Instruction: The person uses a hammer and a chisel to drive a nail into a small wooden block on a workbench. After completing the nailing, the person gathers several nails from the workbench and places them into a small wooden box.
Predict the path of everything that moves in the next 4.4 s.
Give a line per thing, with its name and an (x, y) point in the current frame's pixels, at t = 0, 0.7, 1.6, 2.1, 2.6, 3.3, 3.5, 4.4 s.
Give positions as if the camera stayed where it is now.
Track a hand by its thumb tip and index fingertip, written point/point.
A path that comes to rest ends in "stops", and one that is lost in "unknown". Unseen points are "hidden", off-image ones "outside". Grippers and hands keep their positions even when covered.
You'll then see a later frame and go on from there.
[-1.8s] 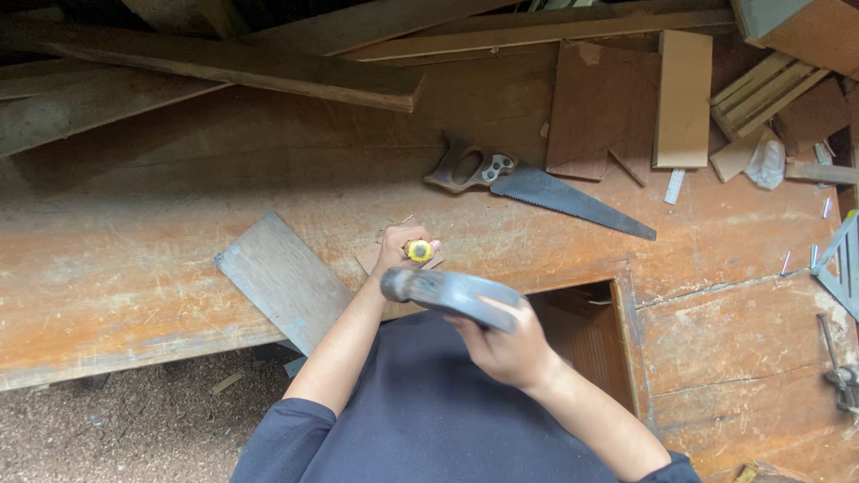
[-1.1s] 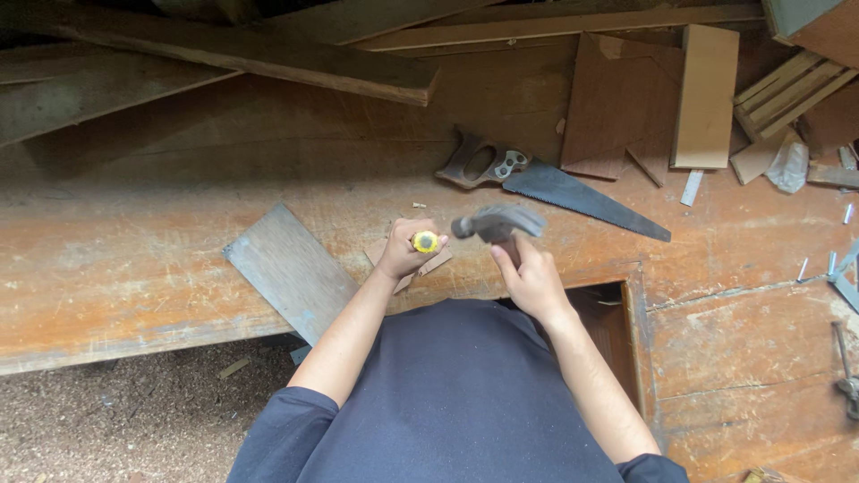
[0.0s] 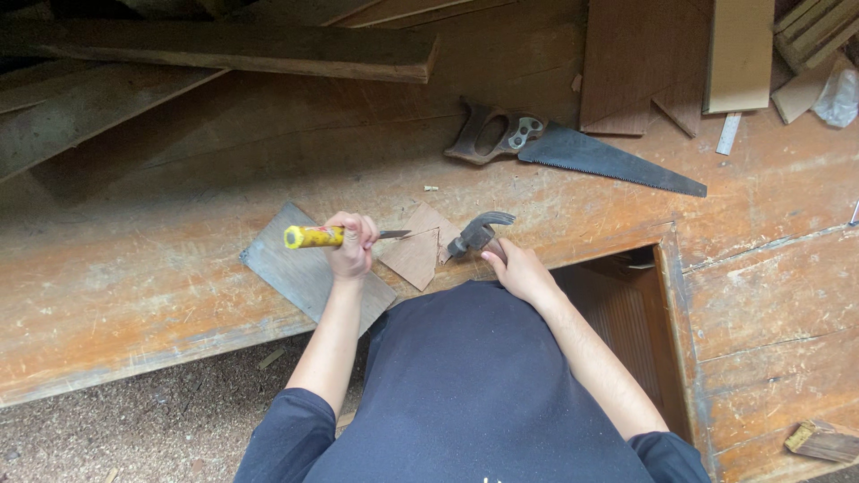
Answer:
claw hammer: (490, 244) (488, 244) (490, 231) (505, 247) (472, 230) (468, 244) (473, 253) (464, 268)
yellow-handled chisel: (336, 236) (401, 225) (416, 232) (415, 231) (416, 238) stops
left hand: (349, 226)/(356, 230) (434, 232)/(420, 234) (441, 229)/(429, 235) (439, 234)/(429, 228) (440, 243)/(437, 229) (445, 245)/(434, 240) stops
right hand: (484, 253)/(492, 247) (483, 252)/(491, 243) (487, 248)/(490, 244) (478, 255)/(470, 234) (470, 253)/(467, 225) (475, 270)/(467, 255) (467, 272)/(460, 257) (466, 287)/(456, 273)

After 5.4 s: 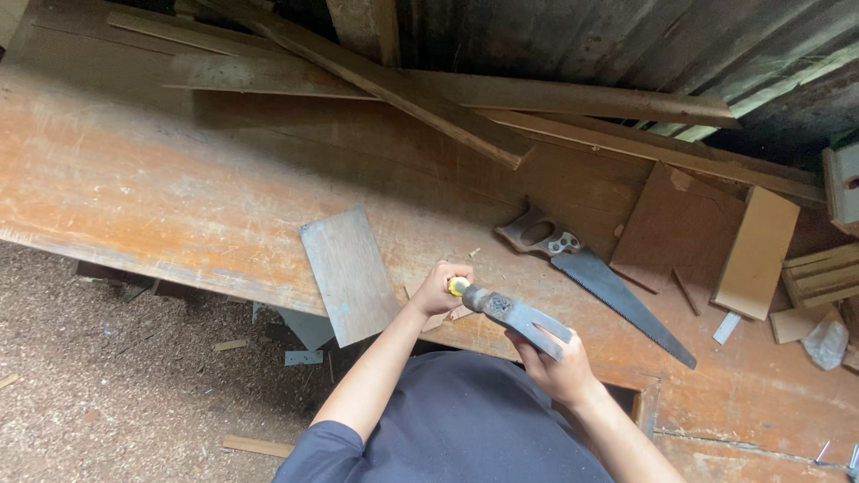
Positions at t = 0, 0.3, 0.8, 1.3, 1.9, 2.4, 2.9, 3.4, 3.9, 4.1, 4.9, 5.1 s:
claw hammer: (521, 322) (651, 361) (519, 329) (685, 393) (522, 306) (603, 354) (520, 316) (519, 320) (510, 314) (617, 365) (554, 323) (652, 384)
right hand: (510, 334)/(512, 325) (596, 352)/(598, 334) (518, 342)/(513, 330) (626, 378)/(601, 359) (515, 323)/(515, 316) (559, 351)/(542, 338) (516, 333)/(516, 323) (517, 342)/(519, 328) (506, 335)/(506, 328) (573, 360)/(567, 352) (538, 332)/(533, 326) (633, 388)/(602, 353)

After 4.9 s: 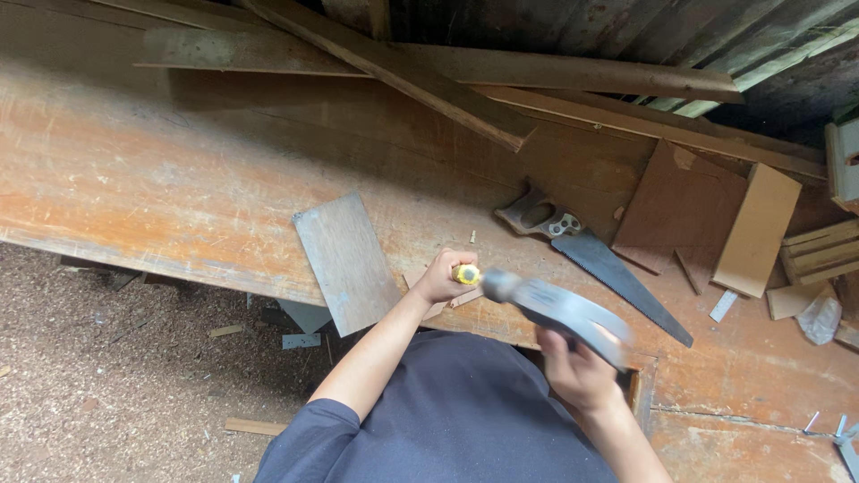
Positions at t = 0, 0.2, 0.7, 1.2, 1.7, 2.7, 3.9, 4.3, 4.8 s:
claw hammer: (561, 317) (667, 384) (529, 290) (587, 360) (515, 306) (547, 345) (512, 312) (519, 306) (493, 304)
yellow-handled chisel: (467, 274) (466, 272) (458, 275) (462, 276) (459, 276) (454, 275) (454, 272) (447, 280) (429, 254)
left hand: (484, 283)/(467, 278) (483, 279)/(465, 277) (482, 284)/(463, 276) (479, 281)/(462, 277) (476, 288)/(464, 281) (475, 285)/(456, 279) (474, 288)/(463, 281) (470, 281)/(455, 277) (457, 265)/(444, 266)
right hand: (545, 326)/(539, 319) (647, 388)/(614, 353) (518, 305)/(522, 289) (528, 343)/(530, 325) (504, 319)/(505, 310) (530, 354)/(530, 343) (508, 329)/(512, 313) (510, 311)/(517, 304) (488, 314)/(496, 309)

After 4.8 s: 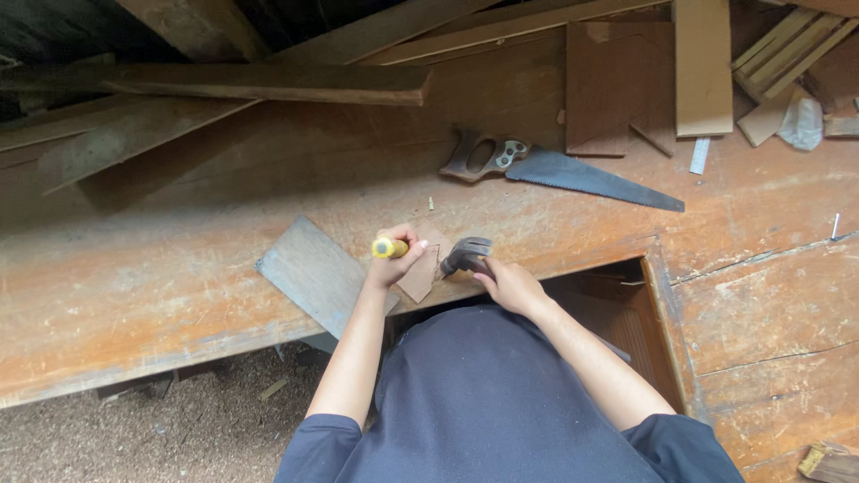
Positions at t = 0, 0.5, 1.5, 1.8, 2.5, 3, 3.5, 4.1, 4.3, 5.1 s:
claw hammer: (479, 264) (486, 263) (490, 271) (498, 271) (561, 263) (567, 258) (551, 250) (507, 229) stops
yellow-handled chisel: (393, 248) (364, 269) (434, 283) (442, 276) (464, 267) (461, 258) (454, 247) (403, 218) stops
left hand: (425, 245)/(413, 252) (399, 260)/(392, 270) (475, 307)/(474, 297) (472, 301)/(483, 293) (511, 280)/(526, 272) (518, 275)/(535, 261) (560, 282)/(574, 270) (614, 304)/(644, 288) (622, 318)/(655, 306) (693, 288)/(715, 269)
right hand: (477, 276)/(484, 267) (482, 274)/(491, 263) (489, 285)/(498, 268) (503, 288)/(508, 266) (543, 260)/(543, 241) (575, 269)/(571, 253) (577, 277)/(580, 259) (634, 331)/(652, 322) (643, 340)/(664, 332) (704, 301)/(720, 289)

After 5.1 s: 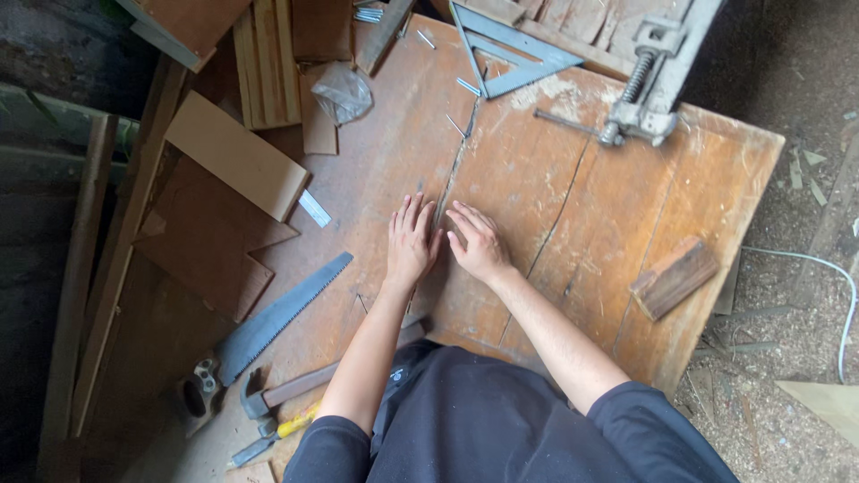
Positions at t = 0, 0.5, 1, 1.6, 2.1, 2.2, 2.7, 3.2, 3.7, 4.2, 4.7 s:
triangular metal speed square: (505, 58) (505, 58) (470, 23) (462, 41) (443, 78) (439, 80) (445, 69) (443, 69) (438, 19) (450, 16) (450, 16)
narrow grey block: (385, 34) (385, 34) (385, 34) (385, 34) (385, 34) (369, 11) (361, 25) (366, 3) stops
bunch of steel nails: (368, 15) (368, 15) (368, 15) (368, 15) (368, 15) (368, 15) (368, 15) outside outside outside (366, 2)
left hand: (440, 231)/(431, 203) (422, 109)/(412, 78) (417, 96)/(408, 64) (424, 94)/(422, 61) (384, 83)/(373, 51) (367, 72)/(360, 34) (358, 85)/(349, 52) outside (354, 2)/outside (361, 8)/outside (360, 7)/outside
right hand: (453, 234)/(451, 212) (450, 110)/(458, 85) (445, 89)/(453, 73) (439, 110)/(444, 99) (421, 144)/(427, 133) (420, 145)/(426, 135) (422, 135)/(430, 125) (420, 133)/(426, 124) (410, 61)/(414, 49) outside outside

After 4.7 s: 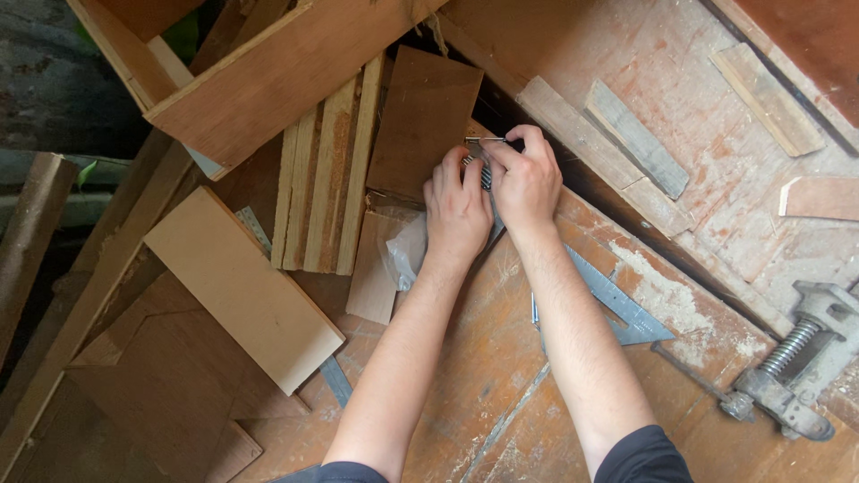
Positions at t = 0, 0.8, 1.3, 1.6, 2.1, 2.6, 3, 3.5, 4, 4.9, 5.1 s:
bunch of steel nails: (485, 174) (479, 176) (479, 173) (476, 170) (469, 172) (466, 175) (462, 180) (468, 175) (477, 173) (466, 190) (465, 195)
left hand: (478, 190)/(478, 162) (475, 186)/(474, 155) (471, 185)/(475, 158) (470, 183)/(468, 149) (472, 181)/(466, 146) (474, 176)/(461, 146) (467, 173)/(464, 160) (464, 171)/(460, 163) (466, 171)/(463, 163) (458, 179)/(456, 172) (455, 186)/(452, 179)
right hand: (489, 154)/(484, 143) (486, 150)/(487, 141) (487, 148)/(490, 144) (490, 146)/(493, 142) (485, 148)/(488, 144) (482, 154)/(484, 151) (472, 167)/(476, 160) (488, 150)/(487, 142) (487, 154)/(492, 152) (483, 167)/(485, 165) (487, 169)/(489, 163)

